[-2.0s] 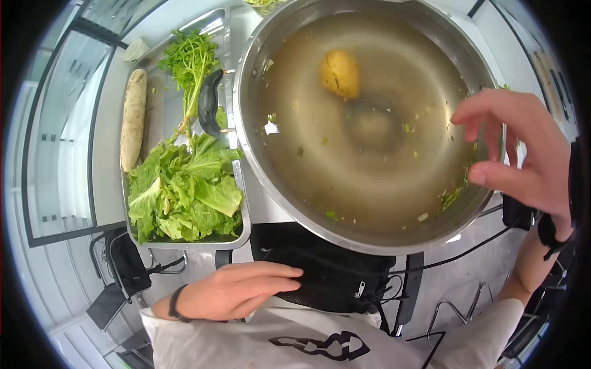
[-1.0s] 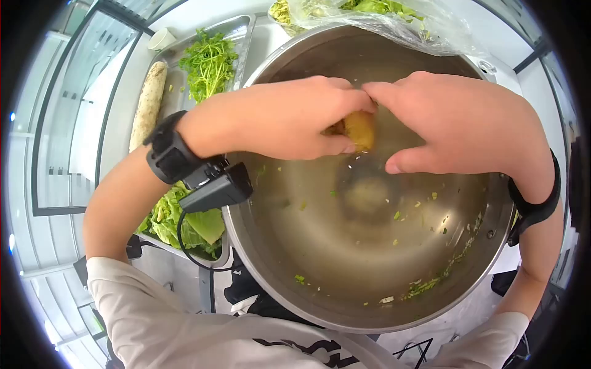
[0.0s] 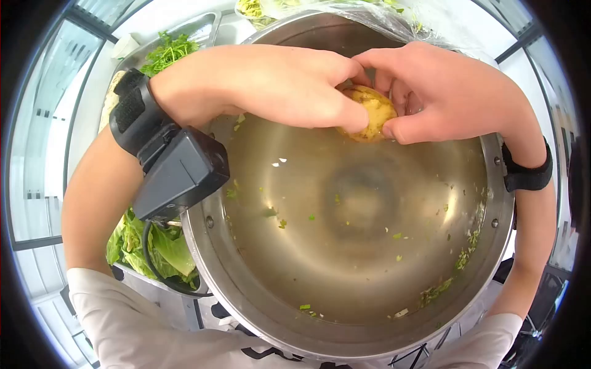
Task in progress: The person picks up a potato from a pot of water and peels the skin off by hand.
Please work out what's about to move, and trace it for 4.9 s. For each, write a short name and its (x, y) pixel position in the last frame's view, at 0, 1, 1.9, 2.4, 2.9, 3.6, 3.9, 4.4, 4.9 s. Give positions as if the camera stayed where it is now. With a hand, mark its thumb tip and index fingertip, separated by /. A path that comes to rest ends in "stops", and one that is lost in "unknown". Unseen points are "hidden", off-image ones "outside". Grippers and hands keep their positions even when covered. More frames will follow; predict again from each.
yellow potato: (369, 113) (367, 110) (363, 115) (361, 114) (352, 107) (352, 108) (352, 108) (354, 98) (358, 100)
left hand: (352, 124)/(360, 96) (351, 131)/(316, 126) (338, 137)/(308, 122) (337, 142)/(325, 105) (336, 136)/(319, 98) (342, 136)/(317, 99) (343, 137)/(323, 96) (338, 122)/(321, 90) (342, 129)/(338, 86)
right hand: (402, 126)/(367, 87) (385, 150)/(325, 63) (394, 131)/(339, 65) (387, 132)/(330, 71) (394, 115)/(385, 101) (387, 120)/(382, 102) (386, 120)/(386, 101) (380, 117)/(386, 98) (394, 115)/(405, 107)

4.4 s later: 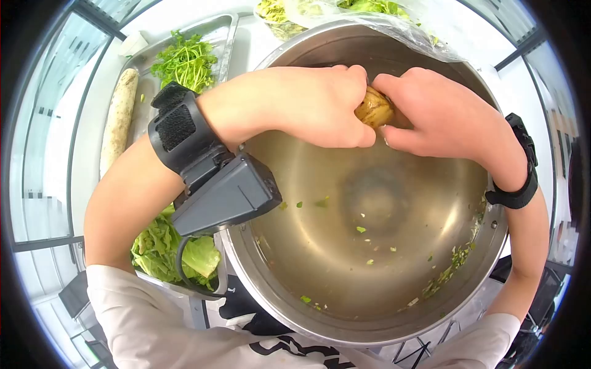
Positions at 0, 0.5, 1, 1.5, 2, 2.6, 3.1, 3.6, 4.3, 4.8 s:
yellow potato: (372, 108) (375, 109) (387, 114) (382, 117) (373, 126) (364, 118) (360, 121) stops
left hand: (359, 130)/(341, 99) (361, 136)/(356, 95) (367, 138)/(365, 90) (355, 136)/(355, 96) (337, 134)/(350, 103) (331, 140)/(366, 102) (324, 142)/(346, 121) stops
right hand: (395, 126)/(400, 108) (407, 124)/(417, 117) (414, 124)/(422, 119) (405, 126)/(414, 116) (407, 129)/(412, 121) (398, 123)/(394, 114) (396, 127)/(391, 116) (392, 128)/(392, 117) (396, 123)/(400, 115) (389, 123)/(394, 120)

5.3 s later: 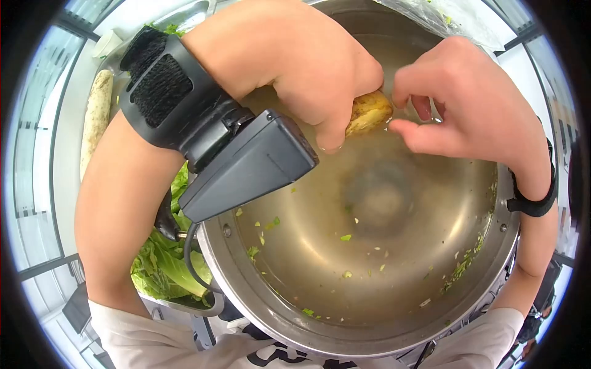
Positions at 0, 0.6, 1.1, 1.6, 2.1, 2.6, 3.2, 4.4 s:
left hand: (330, 144)/(348, 111) (331, 143)/(346, 111) (330, 141)/(343, 111) (336, 144)/(349, 107) (340, 150)/(336, 116) (349, 154)/(333, 117) (349, 153)/(342, 116) (338, 154)/(341, 114)
right hand: (406, 117)/(423, 108) (412, 114)/(419, 108) (395, 113)/(401, 105) (435, 111)/(441, 107) (396, 117)/(401, 102) (413, 109)/(410, 98) (413, 106)/(412, 99) (414, 104)/(411, 95)

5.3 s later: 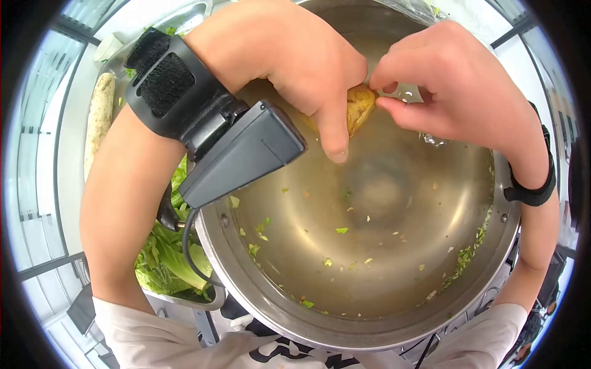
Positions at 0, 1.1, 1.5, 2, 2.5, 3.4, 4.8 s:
left hand: (341, 150)/(336, 107) (356, 161)/(330, 118) (340, 161)/(331, 104) (325, 151)/(353, 97) (331, 150)/(361, 94) (322, 149)/(352, 99) (339, 152)/(351, 108)
right hand: (398, 97)/(397, 87) (406, 96)/(409, 88) (424, 97)/(424, 94) (395, 111)/(402, 95) (399, 103)/(405, 93) (402, 100)/(410, 93) (411, 97)/(417, 95)

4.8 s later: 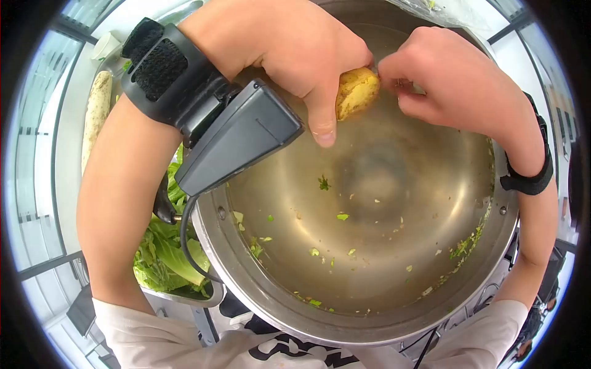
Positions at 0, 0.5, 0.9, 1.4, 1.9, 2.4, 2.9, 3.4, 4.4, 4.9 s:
left hand: (335, 141)/(347, 100) (350, 164)/(359, 101) (331, 164)/(351, 108) (340, 148)/(370, 92) (337, 135)/(378, 91) (329, 149)/(375, 95) (347, 131)/(365, 85) (365, 141)/(368, 93) (335, 140)/(367, 100) (325, 151)/(381, 97)
right hand: (407, 89)/(413, 88) (389, 107)/(397, 86) (395, 99)/(391, 81) (394, 96)/(392, 72) (392, 98)/(390, 75) (384, 114)/(411, 80) (390, 117)/(419, 88) (389, 112)/(419, 86) (385, 115)/(414, 90) (387, 101)/(415, 85)

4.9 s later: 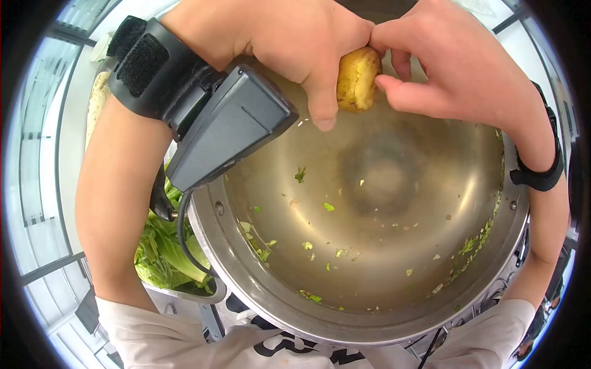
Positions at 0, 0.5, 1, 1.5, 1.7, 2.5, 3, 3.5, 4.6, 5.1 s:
left hand: (325, 141)/(385, 83) (345, 139)/(363, 64) (335, 140)/(365, 67) (336, 134)/(379, 96) (349, 112)/(391, 93) (333, 122)/(381, 91) (334, 126)/(376, 93) (328, 130)/(377, 101) (352, 140)/(384, 94) (342, 126)/(369, 84)
right hand: (391, 86)/(421, 69) (416, 81)/(433, 80) (386, 105)/(411, 80) (404, 94)/(426, 78) (395, 87)/(413, 78) (394, 94)/(431, 79) (394, 100)/(432, 85) (391, 99)/(429, 81) (381, 101)/(427, 90) (430, 82)/(442, 82)

